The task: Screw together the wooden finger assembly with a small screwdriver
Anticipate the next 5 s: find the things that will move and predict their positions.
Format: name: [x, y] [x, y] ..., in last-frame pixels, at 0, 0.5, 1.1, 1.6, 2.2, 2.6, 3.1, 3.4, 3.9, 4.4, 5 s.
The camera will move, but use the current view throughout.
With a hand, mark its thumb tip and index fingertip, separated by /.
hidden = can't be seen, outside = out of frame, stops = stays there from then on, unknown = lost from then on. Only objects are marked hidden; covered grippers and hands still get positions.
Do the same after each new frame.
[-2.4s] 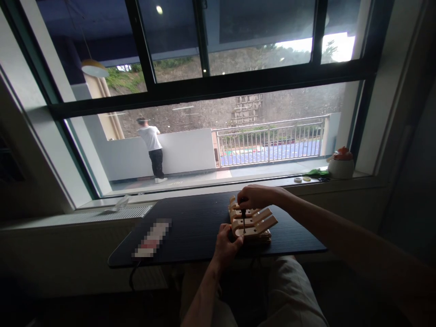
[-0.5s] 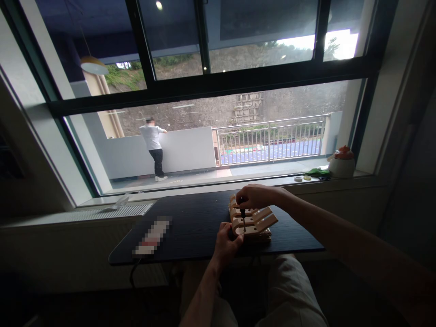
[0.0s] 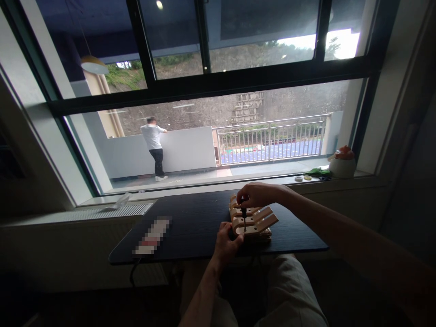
right hand: [242, 207]/[239, 205] [241, 206]/[239, 204] [241, 207]/[240, 205] [239, 205]/[239, 205] [241, 202]/[237, 192] [242, 205]/[239, 198] [243, 208]/[240, 203] [245, 209]/[243, 198] [247, 204]/[244, 192] stops

